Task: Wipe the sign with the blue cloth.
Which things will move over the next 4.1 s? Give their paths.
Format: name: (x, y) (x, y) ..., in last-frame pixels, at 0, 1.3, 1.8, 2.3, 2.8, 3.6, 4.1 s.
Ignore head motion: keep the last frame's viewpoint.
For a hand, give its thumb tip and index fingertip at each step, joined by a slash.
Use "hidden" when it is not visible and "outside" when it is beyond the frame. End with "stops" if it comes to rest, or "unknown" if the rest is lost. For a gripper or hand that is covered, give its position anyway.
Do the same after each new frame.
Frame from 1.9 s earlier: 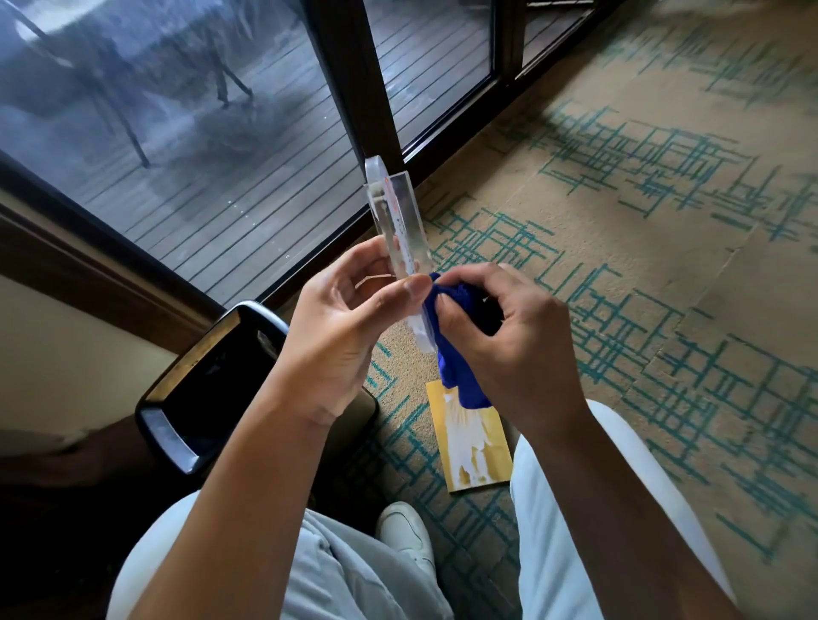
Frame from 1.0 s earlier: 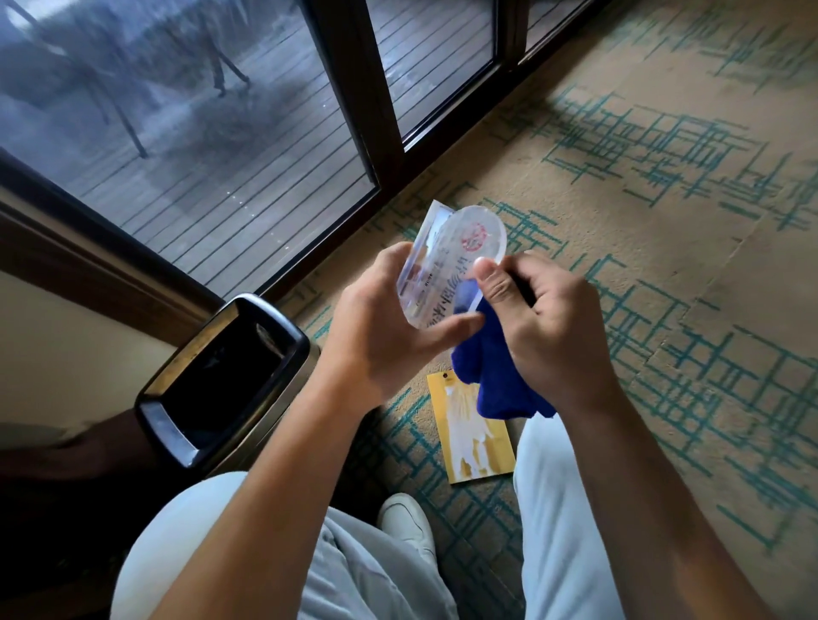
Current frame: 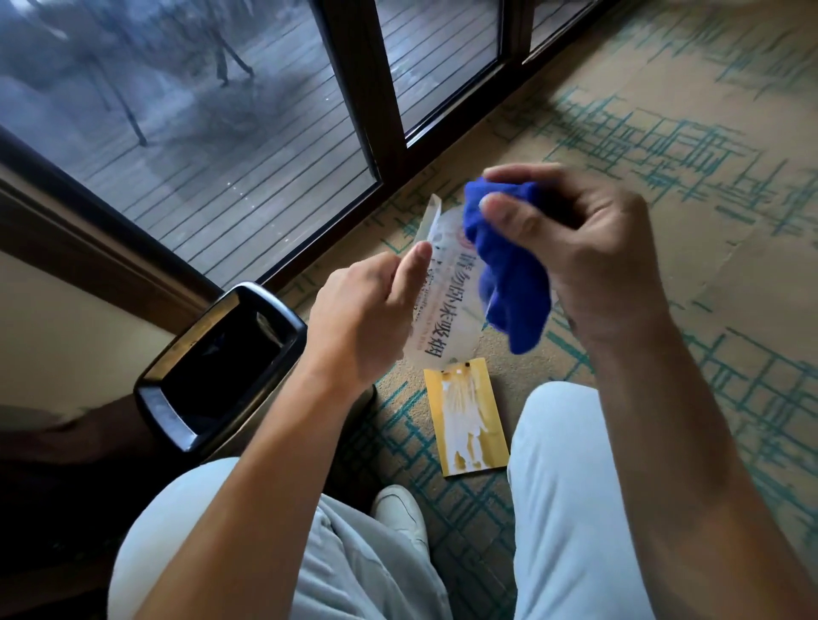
clear acrylic no-smoking sign: (452, 281) (450, 261) (453, 278) (436, 257) (464, 287) (466, 304) (438, 278)
blue cloth: (509, 262) (480, 268) (503, 248) (471, 354) (507, 260) (524, 261) (492, 284)
left hand: (425, 239)/(411, 295) (418, 219)/(406, 271) (418, 234)/(408, 285) (387, 213)/(397, 274) (427, 241)/(430, 286) (436, 256)/(432, 296) (409, 238)/(405, 283)
right hand: (490, 199)/(494, 180) (471, 268)/(479, 224) (506, 192)/(482, 197) (471, 287)/(442, 297) (513, 182)/(484, 202) (506, 215)/(492, 203) (495, 245)/(481, 229)

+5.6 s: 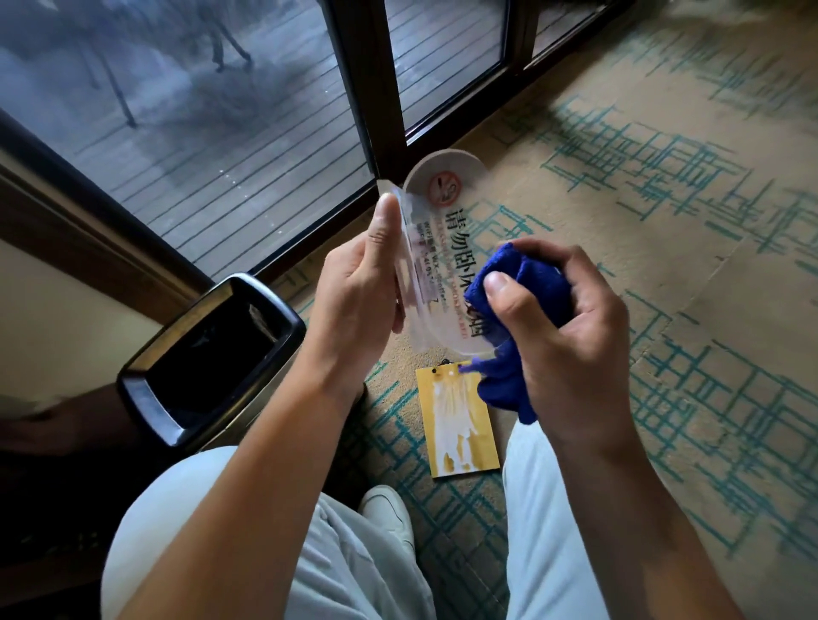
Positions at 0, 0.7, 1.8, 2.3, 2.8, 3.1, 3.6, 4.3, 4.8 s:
clear acrylic no-smoking sign: (447, 253) (464, 292) (435, 256) (411, 220) (465, 293) (465, 307) (462, 298) (426, 264) (433, 275)
blue cloth: (515, 322) (479, 196) (435, 296) (489, 383) (561, 297) (567, 300) (564, 294) (490, 298) (474, 242)
left hand: (387, 202)/(422, 272) (421, 227)/(447, 283) (367, 207)/(406, 277) (326, 192)/(402, 239) (436, 233)/(488, 296) (460, 257)/(504, 317) (499, 257)/(512, 286) (376, 213)/(478, 266) (380, 222)/(488, 270)
right hand: (495, 273)/(509, 254) (467, 186)/(497, 133) (413, 298)/(438, 289) (464, 383)/(452, 352) (508, 218)/(502, 227) (506, 240)/(506, 258) (521, 214)/(528, 243) (465, 298)/(490, 275) (454, 249)/(469, 207)

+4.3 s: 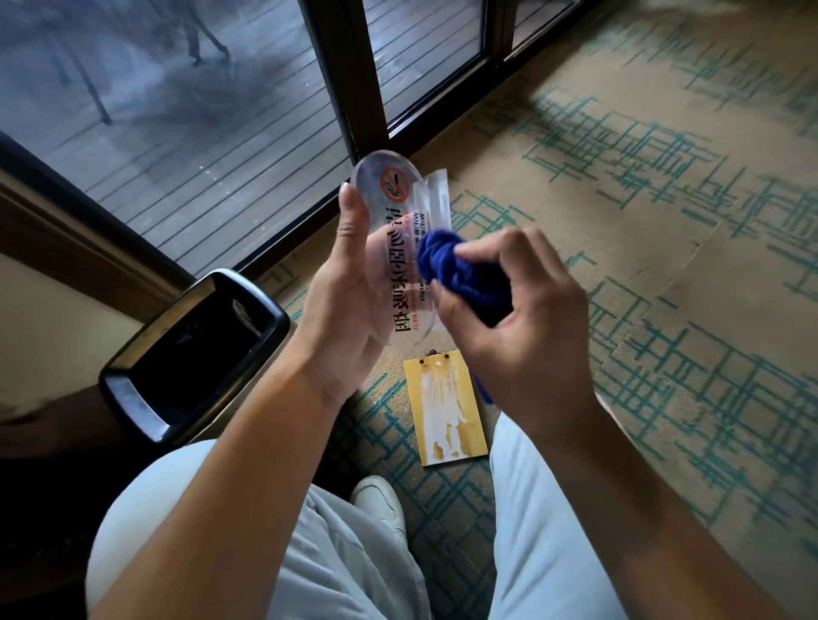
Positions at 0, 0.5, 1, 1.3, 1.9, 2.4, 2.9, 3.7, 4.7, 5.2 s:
clear acrylic no-smoking sign: (404, 251) (411, 261) (402, 245) (402, 255) (410, 249) (398, 232) (375, 224) (371, 209) (478, 256) (472, 254)
blue cloth: (467, 281) (449, 226) (421, 259) (399, 240) (418, 250) (445, 342) (426, 332) (453, 320) (569, 240) (456, 280)
left hand: (352, 200)/(456, 251) (356, 209)/(465, 255) (341, 199)/(453, 230) (361, 215)/(455, 234) (360, 207)/(458, 230) (329, 187)/(439, 227) (315, 190)/(429, 219) (309, 170)/(403, 193) (440, 233)/(432, 280) (416, 226)/(425, 288)
right hand: (442, 281)/(466, 259) (429, 233)/(443, 192) (401, 253)/(412, 203) (387, 242)/(393, 195) (397, 238)/(409, 188) (419, 322)/(434, 277) (407, 298)/(423, 266) (431, 265)/(439, 236) (583, 168)/(573, 129) (439, 288)/(435, 259)

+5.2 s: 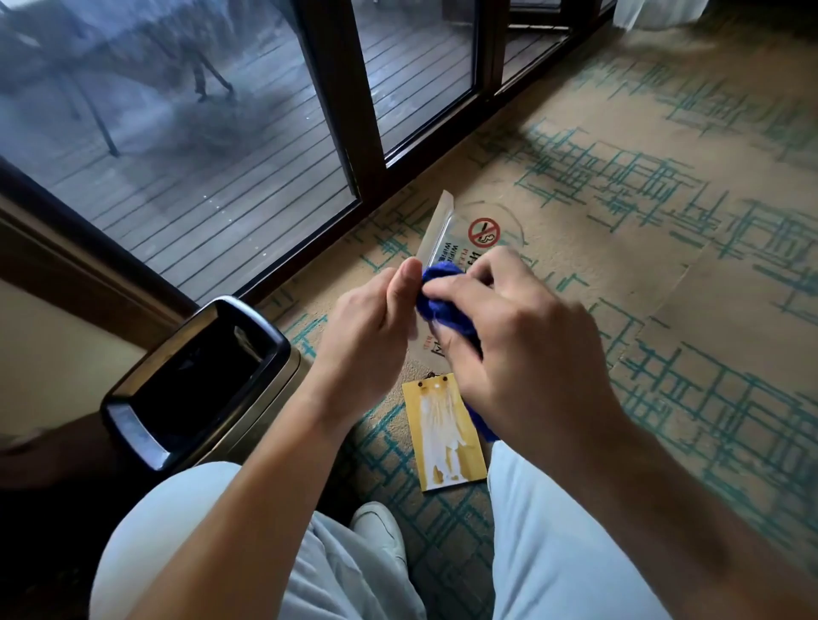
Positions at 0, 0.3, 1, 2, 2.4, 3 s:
clear acrylic no-smoking sign: (465, 284) (465, 271) (471, 289) (435, 277) (405, 278) (407, 295)
blue cloth: (450, 309) (465, 400) (598, 328) (468, 393) (503, 291) (449, 293)
left hand: (412, 258)/(421, 316) (409, 249)/(422, 305) (410, 255)/(430, 331) (455, 265)/(441, 254) (419, 244)/(418, 259) (422, 253)/(416, 259)
right hand: (434, 318)/(430, 290) (439, 386)/(424, 351) (636, 206)/(568, 246) (488, 292)/(441, 295) (497, 234)/(501, 209) (436, 245)/(443, 217)

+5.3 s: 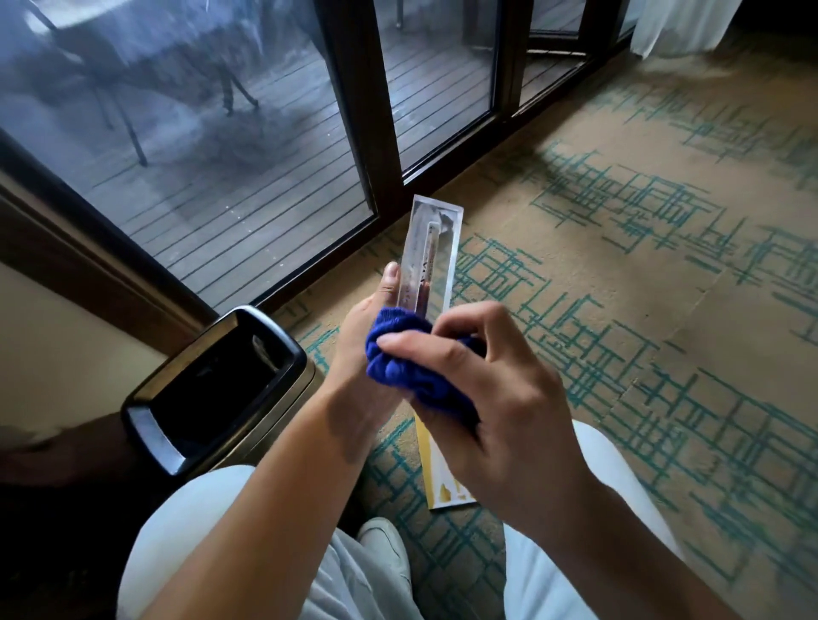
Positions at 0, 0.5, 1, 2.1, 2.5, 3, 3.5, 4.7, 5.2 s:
clear acrylic no-smoking sign: hidden (456, 310) (436, 290) (451, 275) (401, 270) (379, 268) (373, 258) (420, 325) (436, 311)
blue cloth: (422, 364) (537, 300) (495, 423) (535, 385) (480, 344) (515, 318) (487, 346) (472, 347) (490, 375)
right hand: (411, 375)/(399, 327) (531, 210)/(513, 240) (440, 349)/(446, 353) (527, 320)/(527, 304) (470, 315)/(474, 290) (505, 273)/(508, 255) (466, 312)/(464, 289) (436, 337)/(443, 310) (478, 317)/(480, 315)

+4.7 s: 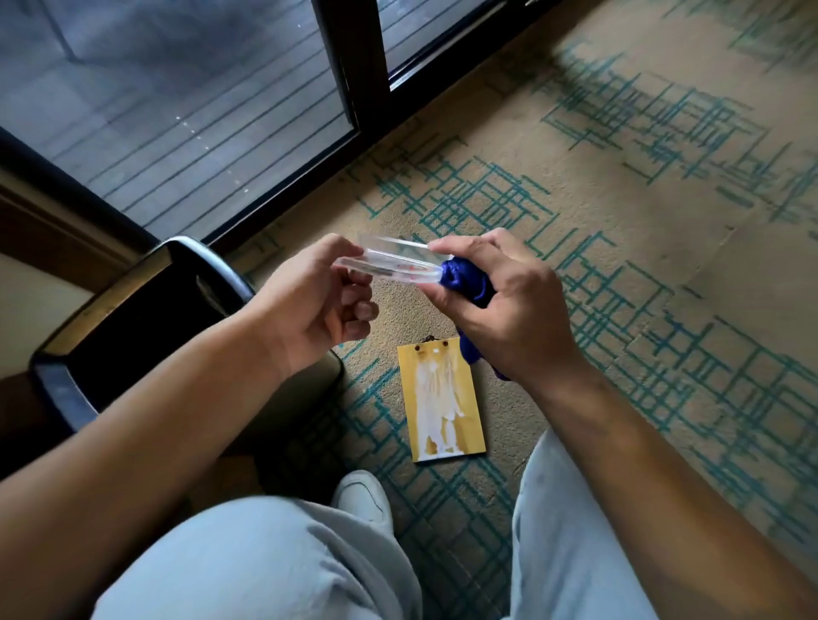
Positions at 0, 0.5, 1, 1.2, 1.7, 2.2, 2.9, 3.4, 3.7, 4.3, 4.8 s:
clear acrylic no-smoking sign: (403, 263) (424, 245) (424, 214) (397, 242) (391, 250) (407, 243) (412, 272) (367, 372) (365, 378) (375, 373) (376, 371)
blue cloth: (470, 294) (492, 331) (480, 355) (518, 297) (456, 292) (481, 371) (435, 374) (522, 385) (512, 372) (524, 380) (519, 384)
left hand: (363, 255)/(355, 279) (388, 262)/(428, 307) (386, 213)/(420, 246) (351, 208)/(392, 266) (348, 203)/(372, 274) (355, 196)/(412, 234) (407, 248)/(378, 285) (362, 360)/(346, 388) (359, 370)/(351, 393) (374, 355)/(367, 387) (402, 414)/(408, 420)
right hand: (424, 281)/(433, 243) (480, 253)/(483, 251) (487, 263)/(483, 274) (526, 231)/(522, 217) (434, 290)/(425, 260) (422, 300)/(438, 336) (396, 313)/(429, 325) (480, 361)/(490, 343) (478, 346)/(489, 328) (487, 354)/(502, 337) (479, 363)/(492, 344)

